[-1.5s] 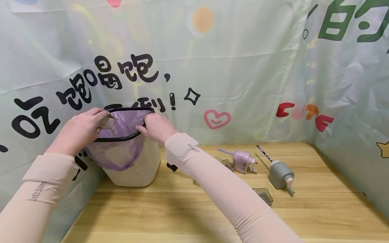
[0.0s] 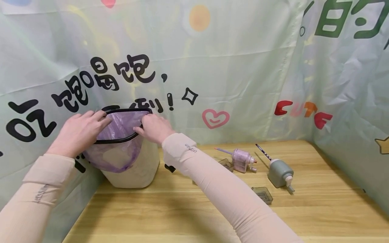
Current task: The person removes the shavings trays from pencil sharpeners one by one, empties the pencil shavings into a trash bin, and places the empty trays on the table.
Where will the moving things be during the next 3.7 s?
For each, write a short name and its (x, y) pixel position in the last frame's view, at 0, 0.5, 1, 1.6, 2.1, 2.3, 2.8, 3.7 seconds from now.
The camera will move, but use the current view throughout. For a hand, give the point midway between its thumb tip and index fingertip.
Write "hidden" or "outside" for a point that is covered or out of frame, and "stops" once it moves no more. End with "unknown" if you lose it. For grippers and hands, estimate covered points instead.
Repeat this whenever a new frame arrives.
translucent smoky shavings tray: hidden hidden (94, 126) (98, 124) (106, 120) (110, 120) (125, 124) (163, 149)
left hand: (106, 121) (104, 121) (96, 121) (98, 123) (106, 121) (110, 120) (126, 124) (165, 151)
right hand: (142, 130) (141, 129) (141, 128) (147, 125) (162, 125) (168, 125) (180, 129) (202, 138)

